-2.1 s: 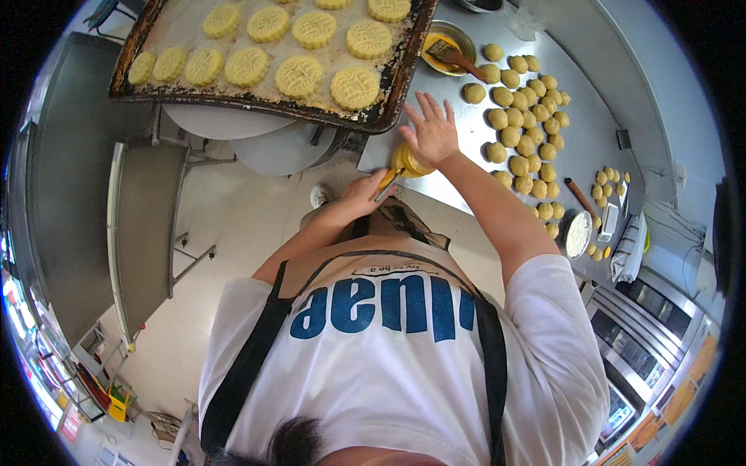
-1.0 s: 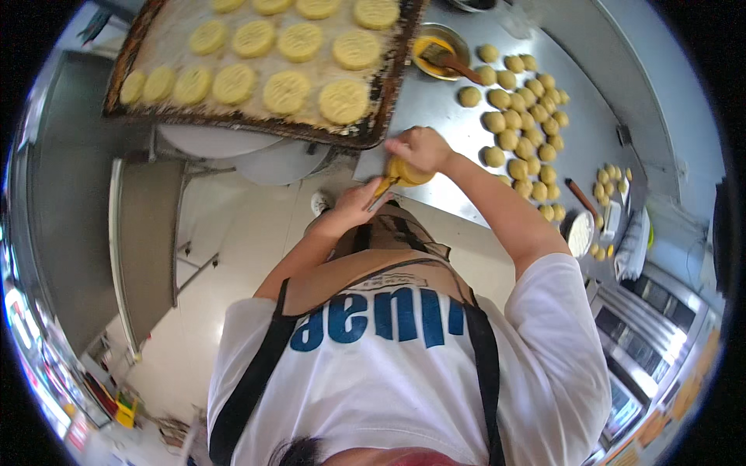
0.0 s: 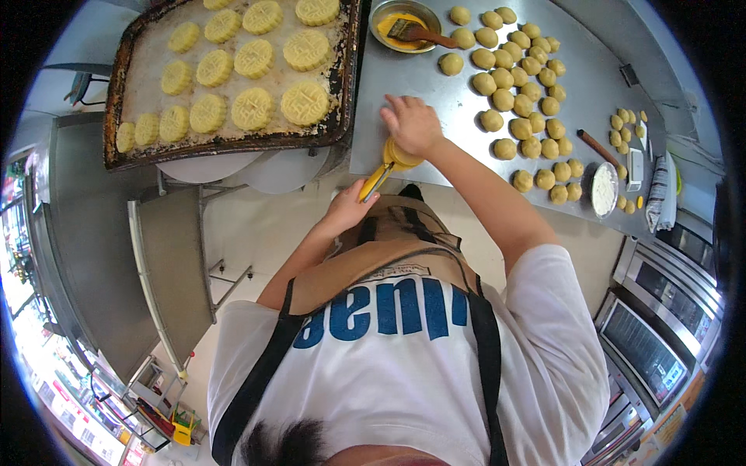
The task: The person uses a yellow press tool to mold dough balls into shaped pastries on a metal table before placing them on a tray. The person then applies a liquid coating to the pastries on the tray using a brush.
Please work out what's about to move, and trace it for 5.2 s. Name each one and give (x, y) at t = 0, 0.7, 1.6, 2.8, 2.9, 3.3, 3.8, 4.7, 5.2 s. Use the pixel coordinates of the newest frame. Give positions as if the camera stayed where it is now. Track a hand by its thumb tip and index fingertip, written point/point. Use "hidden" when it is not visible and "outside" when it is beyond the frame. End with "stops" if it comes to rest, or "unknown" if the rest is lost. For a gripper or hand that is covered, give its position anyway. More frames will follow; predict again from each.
yellow pastry press: (396, 156) (474, 85) outside (401, 150) (398, 151) (397, 160) (398, 158) (382, 154) (389, 161)
dough ball pastry: (491, 120) hidden hidden (417, 149) (407, 149) hidden hidden hidden hidden
left hand: (377, 196)/(367, 186) (432, 194)/(433, 167) (309, 207)/(309, 187) (390, 194)/(377, 189) (387, 193)/(375, 187) (388, 194)/(378, 185) (388, 192)/(382, 176) (369, 182)/(366, 175) (392, 189)/(390, 177)
right hand: (384, 111)/(389, 99) (432, 121)/(419, 100) (186, 2)/(188, 8) (411, 157)/(417, 132) (402, 152)/(405, 128) (388, 127)/(387, 121) (375, 130)/(383, 96) (369, 111)/(391, 120) (381, 132)/(392, 126)

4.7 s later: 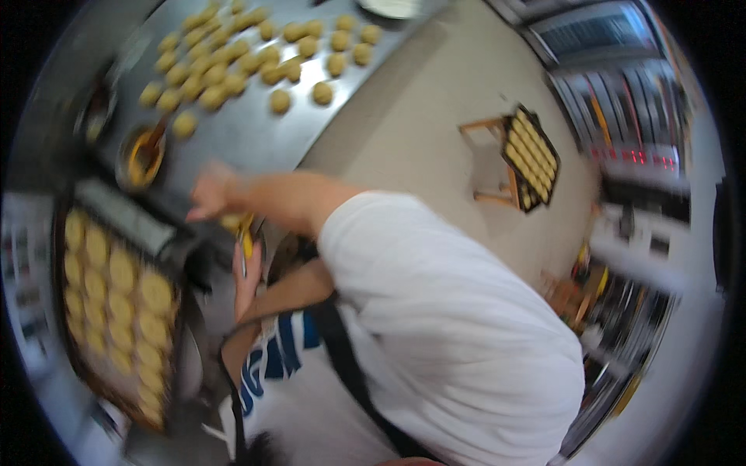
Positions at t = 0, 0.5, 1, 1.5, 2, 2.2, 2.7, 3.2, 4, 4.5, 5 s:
yellow pastry press: (238, 223) (247, 217) (237, 204) (230, 173) (79, 356) (100, 385) (98, 261) (236, 196) (244, 216) (244, 213) (239, 207)
left hand: (257, 244)/(254, 240) (275, 225)/(266, 220) (269, 211)/(260, 214) (273, 208)/(270, 204) (231, 276)/(221, 268) (236, 305)/(228, 299) (207, 293)/(201, 269) (267, 226)/(268, 234) (272, 232)/(269, 232) (278, 225)/(270, 226) (260, 216)/(214, 220)
right hand: (192, 224)/(212, 201) (216, 218)/(218, 202) (206, 216)/(196, 201) (262, 152)/(269, 160) (111, 351)/(112, 343) (121, 375)/(124, 369) (162, 311)/(156, 313) (281, 109)/(273, 90) (219, 220)/(210, 217) (209, 209)/(197, 201) (199, 213)/(187, 193)

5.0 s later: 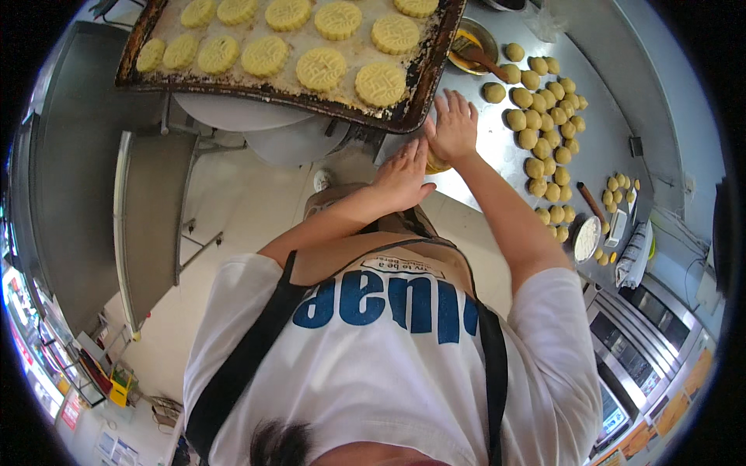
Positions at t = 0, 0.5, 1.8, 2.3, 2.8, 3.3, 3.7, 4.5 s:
yellow pastry press: (434, 162) (430, 157) (465, 152) outside outside (470, 146) (426, 148) (413, 155)
dough ball pastry: (494, 92) (494, 92) (494, 92) (494, 92) (494, 92) (494, 92) (488, 92) (432, 153)
left hand: (430, 185)/(420, 137) (421, 182)/(426, 144) (443, 207)/(440, 200) (357, 174)/(356, 159) (299, 170)/(303, 155) (445, 196)/(436, 198) (411, 187)/(397, 187) (407, 191)/(398, 186)
right hand: (420, 117)/(432, 99) (426, 118)/(432, 127) (446, 191)/(433, 191) (244, 12)/(245, 18) (170, 0)/(173, 11) (445, 192)/(428, 176) (482, 93)/(495, 80) (425, 148)/(430, 136)

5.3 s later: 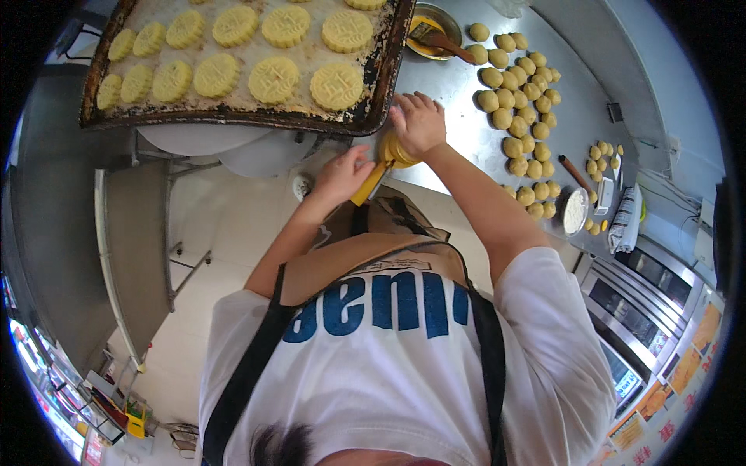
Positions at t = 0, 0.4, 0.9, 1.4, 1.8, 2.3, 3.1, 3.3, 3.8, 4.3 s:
yellow pastry press: (394, 153) (405, 155) (385, 158) (389, 154) (393, 152) (388, 155) outside outside outside (430, 128)
left hand: (375, 169)/(367, 149) (404, 185)/(392, 138) (364, 163)/(355, 145) (372, 187)/(365, 177) (371, 189)/(363, 180) (368, 193)/(360, 182) (420, 194)/(413, 157) (318, 186)/(311, 168) (263, 181)/(261, 160) (411, 181)/(403, 184)
right hand: (391, 113)/(395, 95) (387, 103)/(397, 99) (381, 124)/(392, 131) (383, 109)/(398, 81) (380, 111)/(398, 88) (377, 118)/(390, 90) (395, 68)/(370, 44) (203, 1)/(207, 8) outside/(169, 4) (468, 158)/(466, 144)

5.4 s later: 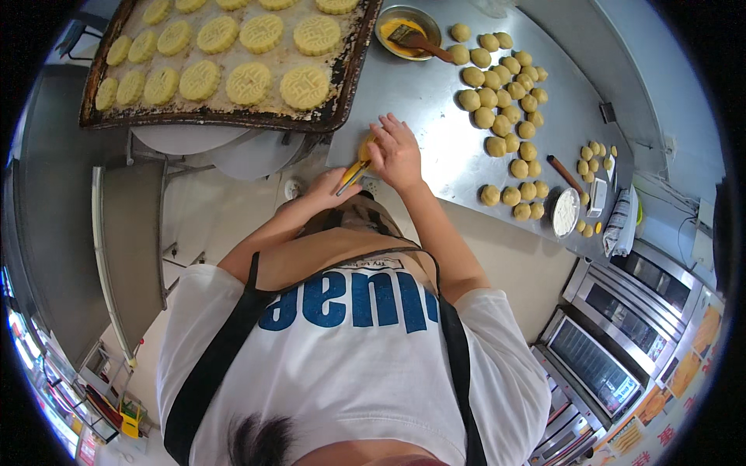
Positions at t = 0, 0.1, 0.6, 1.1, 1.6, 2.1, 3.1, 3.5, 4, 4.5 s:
yellow pastry press: (365, 154) (368, 154) (376, 154) (386, 156) (367, 159) (369, 156) (462, 63) outside hidden (413, 118)
left hand: (360, 188)/(349, 179) (361, 189)/(353, 180) (363, 173)/(355, 143) (372, 178)/(375, 142) (348, 181)/(345, 165) (357, 190)/(348, 168) (399, 204)/(406, 160) (236, 195)/(234, 173) (229, 172)/(232, 137) (390, 165)/(379, 169)
right hand: (376, 139)/(376, 123) (378, 136)/(375, 131) (370, 116)/(381, 90) (369, 106)/(378, 105) (361, 128)/(373, 132) (362, 122)/(373, 103) (411, 118)/(402, 97) outside outside (443, 180)/(450, 171)

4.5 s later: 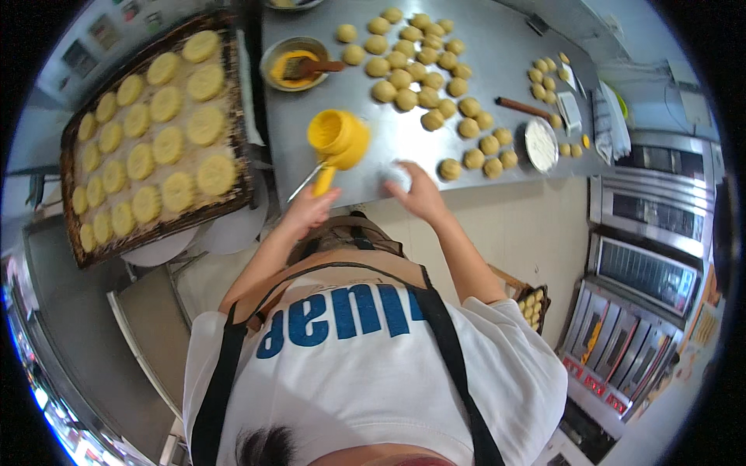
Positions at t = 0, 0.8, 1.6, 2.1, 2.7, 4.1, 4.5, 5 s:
yellow pastry press: (338, 140) (327, 180) (320, 191) (326, 188) (310, 203) (318, 82) (60, 166) (55, 157)
dough ball pastry: (449, 169) (358, 170) hidden hidden hidden hidden hidden hidden
left hand: (336, 193)/(330, 199) (319, 225)/(308, 223) (320, 217)/(311, 208) (335, 219)/(306, 180) (302, 208)/(286, 191) (333, 226)/(326, 184) (215, 265)/(214, 249) (199, 266)/(197, 245)
right hand: (391, 182)/(398, 169) (357, 150)/(352, 156) (301, 166)/(301, 153) (293, 159)/(294, 130) (293, 171)/(300, 158) (296, 154)/(284, 131) (83, 176)/(89, 177) (66, 173)/(73, 178)

